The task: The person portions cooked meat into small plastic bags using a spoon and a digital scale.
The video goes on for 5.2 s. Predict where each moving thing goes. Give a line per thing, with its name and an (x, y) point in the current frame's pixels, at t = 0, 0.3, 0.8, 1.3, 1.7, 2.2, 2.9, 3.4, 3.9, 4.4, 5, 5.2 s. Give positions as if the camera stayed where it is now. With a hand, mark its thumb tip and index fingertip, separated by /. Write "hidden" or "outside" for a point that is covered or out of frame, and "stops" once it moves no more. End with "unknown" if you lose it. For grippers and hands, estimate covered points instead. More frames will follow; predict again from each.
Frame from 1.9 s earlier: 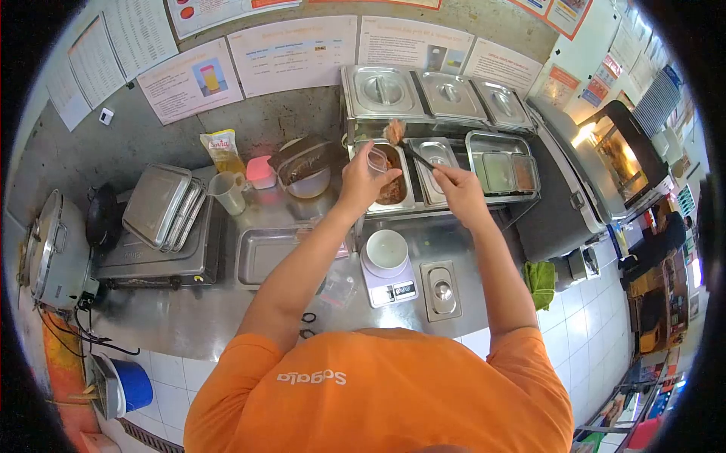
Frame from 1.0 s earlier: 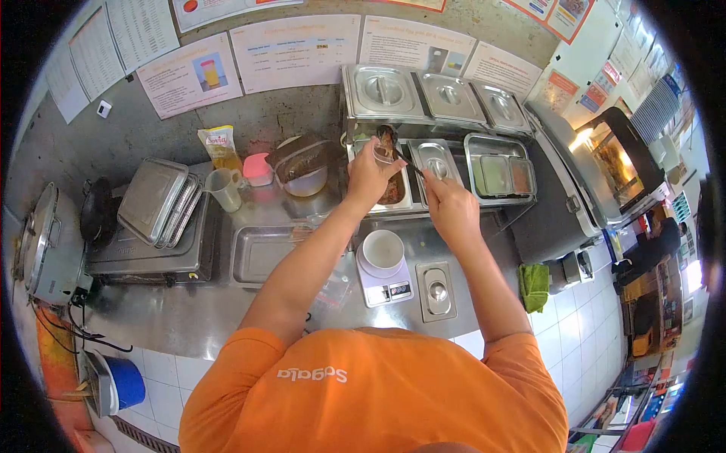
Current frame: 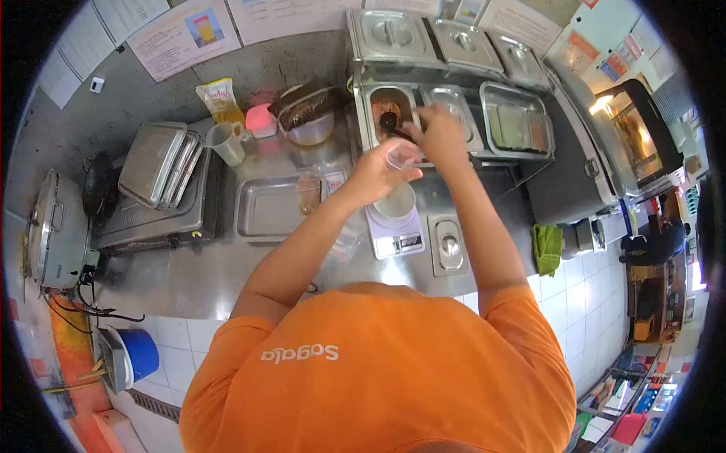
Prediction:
small clear zip bag: (399, 159) (406, 195) (404, 198) (413, 197) (404, 220) (342, 239) (303, 206) (300, 199) stops
small clear zip bag: hidden hidden hidden hidden hidden hidden (336, 243) (347, 239) (354, 248) (362, 246) (339, 221) (317, 220)
left hand: (422, 174)/(414, 151) (420, 213)/(412, 182) (404, 182)/(404, 168) (408, 187)/(410, 183) (384, 195)/(390, 199) (337, 221)/(343, 221) (292, 185)/(288, 181) (342, 238)/(341, 244) (353, 240)/(350, 248) (366, 256)/(355, 243) (360, 240)/(345, 205) (339, 234)/(321, 197)
right hand: (412, 125)/(420, 120) (453, 150)/(455, 138) (490, 215)/(491, 209) (481, 224)/(481, 217) (396, 213)/(400, 202) (353, 227)/(355, 224) (343, 241)/(345, 239) (353, 236)/(355, 229) (356, 244)/(355, 247) (372, 246)/(368, 238) (410, 150)/(419, 140) (418, 138)/(420, 136)

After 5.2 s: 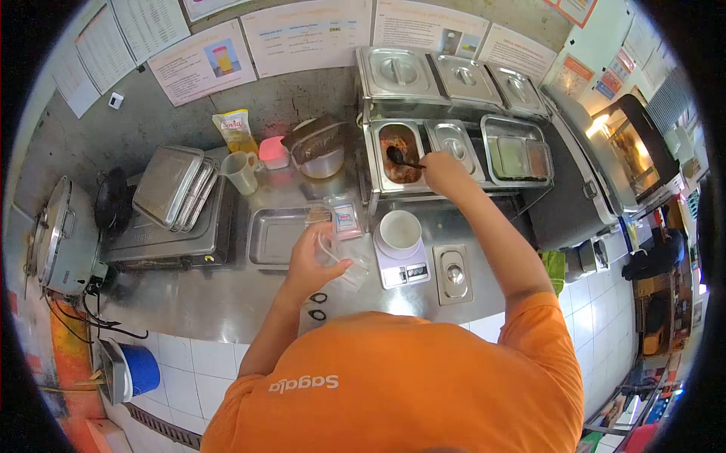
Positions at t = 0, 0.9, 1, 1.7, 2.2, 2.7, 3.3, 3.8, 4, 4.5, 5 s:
black serving spoon: (408, 163) (406, 167) (404, 166) (415, 167) (411, 165) (418, 157) (432, 132) (423, 137) (423, 136) (420, 133) (424, 147)
small clear zip bag: (329, 249) (321, 253) (321, 252) (322, 252) (318, 253) (353, 209) (397, 138) (402, 137) (403, 135) (401, 134) (394, 139)
left hand: (349, 263)/(333, 228) (336, 267)/(322, 231) (338, 268)/(322, 231) (337, 268)/(319, 229) (332, 269)/(314, 233) (374, 225)/(355, 180) (413, 146)/(391, 123) (420, 142)/(395, 122) (419, 142)/(393, 121) (419, 140)/(392, 122) (414, 146)/(387, 125)
right hand: (423, 172)/(425, 171) (426, 165)/(425, 167) (423, 165)/(422, 168) (432, 168)/(430, 172) (434, 172)/(428, 176) (443, 174)/(434, 171) (454, 159)/(447, 153) (447, 166)/(444, 151) (447, 167)/(443, 151) (447, 169)/(444, 151) (445, 164)/(442, 158)

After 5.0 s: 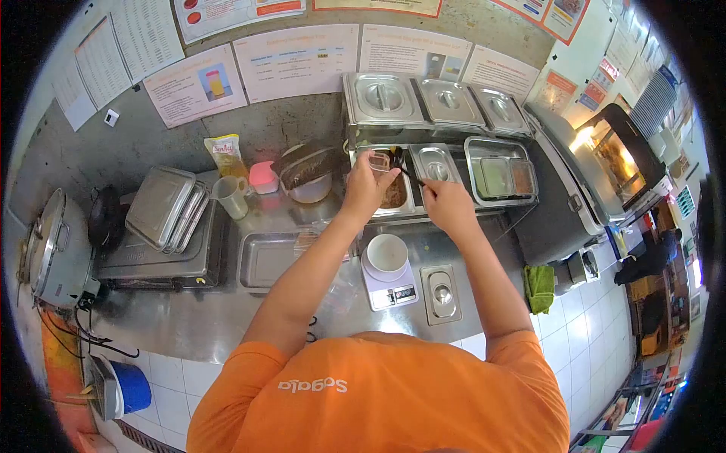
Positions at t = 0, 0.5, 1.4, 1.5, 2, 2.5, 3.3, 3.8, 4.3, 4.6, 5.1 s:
black serving spoon: (408, 172) (401, 183) (388, 199) stops
small clear zip bag: (379, 165) (378, 185) (398, 253) (398, 253) (398, 255) (357, 282) (326, 283) (305, 264) stops
left hand: (398, 171)/(372, 152) (395, 190)/(370, 172) (328, 283)/(319, 274) (327, 287)/(318, 278) (336, 282)/(329, 272) (347, 270)/(352, 266) (310, 273)/(316, 274) (297, 258)/(295, 255) (325, 294)/(326, 300) (327, 302)/(329, 308) (336, 291)/(338, 296)
right hand: (428, 188)/(425, 182) (388, 196)/(391, 186) (406, 256)/(413, 247) (410, 257)/(418, 245) (397, 248)/(405, 244) (366, 274)/(367, 271) (345, 280)/(345, 280) (340, 295)/(342, 292) stops

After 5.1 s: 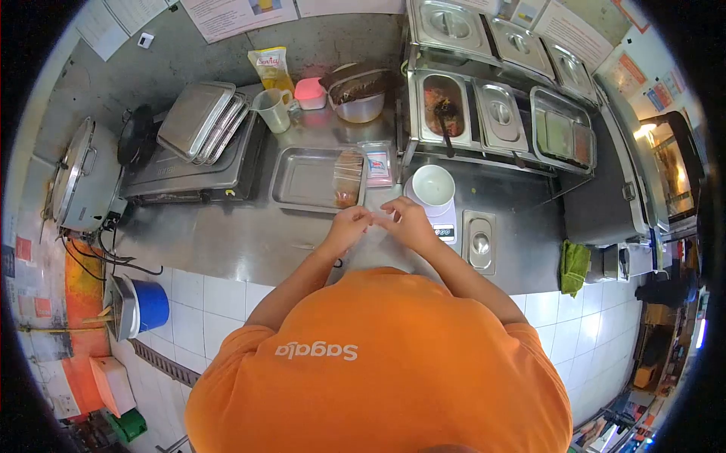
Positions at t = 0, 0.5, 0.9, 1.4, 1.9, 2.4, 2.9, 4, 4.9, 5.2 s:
black serving spoon: (444, 127) (444, 127) (444, 127) (448, 118) (448, 97) (448, 108) (441, 120) (459, 115) (468, 108) (479, 79)
small clear zip bag: (375, 220) (385, 224) (395, 226) (379, 203) (347, 196) (352, 194) (348, 205) (354, 199) (430, 85) (443, 85)
left hand: (373, 215)/(374, 222) (383, 220)/(380, 221) (397, 238)/(392, 210) (401, 228)/(388, 189) (370, 219)/(356, 182) (370, 218)/(358, 174) (368, 225)/(355, 180) (375, 221)/(360, 177) (454, 102)/(430, 66) (464, 98)/(439, 71)
right hand: (381, 219)/(384, 214) (391, 220)/(394, 221) (400, 224)/(398, 215) (445, 139)/(456, 132) (466, 118)/(466, 120) (472, 123)/(471, 122) (466, 127)/(461, 126) (479, 128)/(472, 123) (491, 130)/(485, 125) (503, 109)/(498, 97)

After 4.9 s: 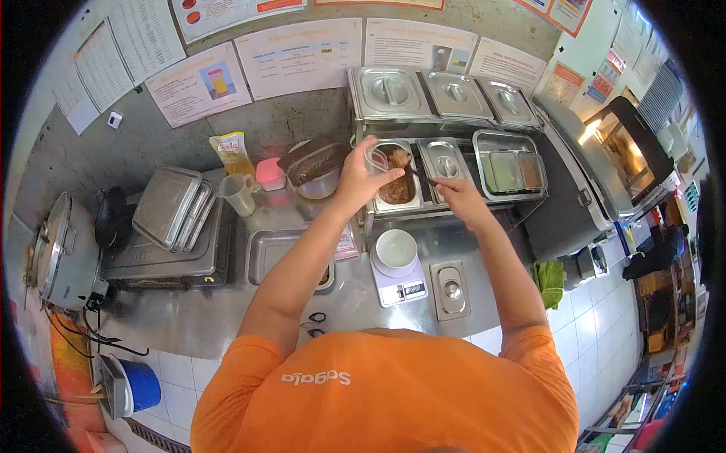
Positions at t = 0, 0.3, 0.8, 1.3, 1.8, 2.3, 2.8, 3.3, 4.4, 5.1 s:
black serving spoon: (415, 171) (420, 144) (416, 158) (412, 152) (410, 153) (419, 167) (410, 183) (401, 198) stops
small clear zip bag: (377, 161) (389, 157) (394, 156) (394, 155) (394, 155) (389, 158) (375, 188) (392, 230) (398, 254) (399, 248)
small clear zip bag: hidden hidden hidden hidden hidden hidden hidden hidden (357, 291) (372, 271)
left hand: (400, 174)/(374, 141) (409, 165)/(384, 142) (412, 161)/(387, 140) (412, 159)/(388, 141) (416, 158)/(391, 142) (414, 162)/(384, 143) (399, 191)/(375, 176) (378, 203)/(385, 203) (358, 295)/(357, 288) (369, 281)/(369, 274)
right hand: (438, 189)/(433, 184) (445, 170)/(439, 159) (441, 186)/(435, 168) (441, 186)/(434, 164) (443, 189)/(433, 166) (441, 179)/(440, 170) (384, 198)/(390, 185) (395, 209)/(404, 198) (412, 249)/(417, 244) (380, 274)/(377, 273)

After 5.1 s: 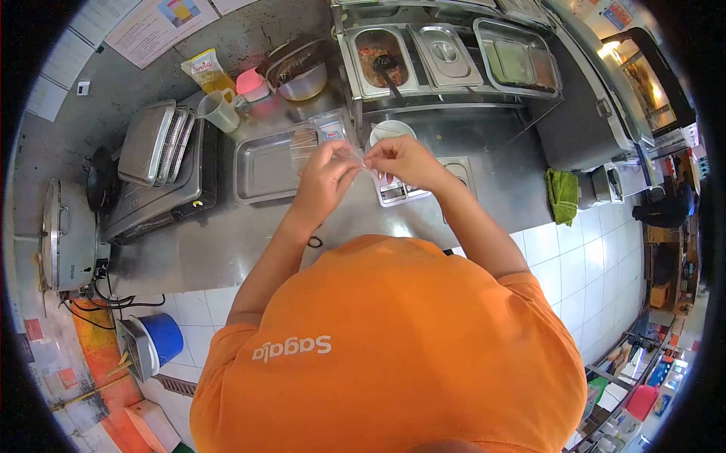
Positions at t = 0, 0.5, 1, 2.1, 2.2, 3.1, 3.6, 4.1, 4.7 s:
black serving spoon: (389, 79) (389, 79) (389, 79) (389, 79) (389, 79) (389, 56) (384, 71) (392, 57) (384, 71)
small clear zip bag: (361, 161) (362, 161) (361, 163) (361, 175) (352, 170) (301, 168) (307, 170) (311, 175) (307, 178)
left hand: (358, 172)/(356, 164) (361, 162)/(361, 162) (356, 162)/(359, 165) (379, 201)/(366, 161) (377, 190)/(359, 153) (327, 183)/(305, 146) (331, 188)/(309, 149) stops
right hand: (371, 164)/(368, 164) (364, 165)/(372, 170) (360, 170)/(365, 173) (367, 192)/(364, 171) (365, 150)/(371, 131) (422, 54)/(421, 55) (407, 72)/(403, 71) (414, 68)/(409, 66) (406, 73)/(405, 75)

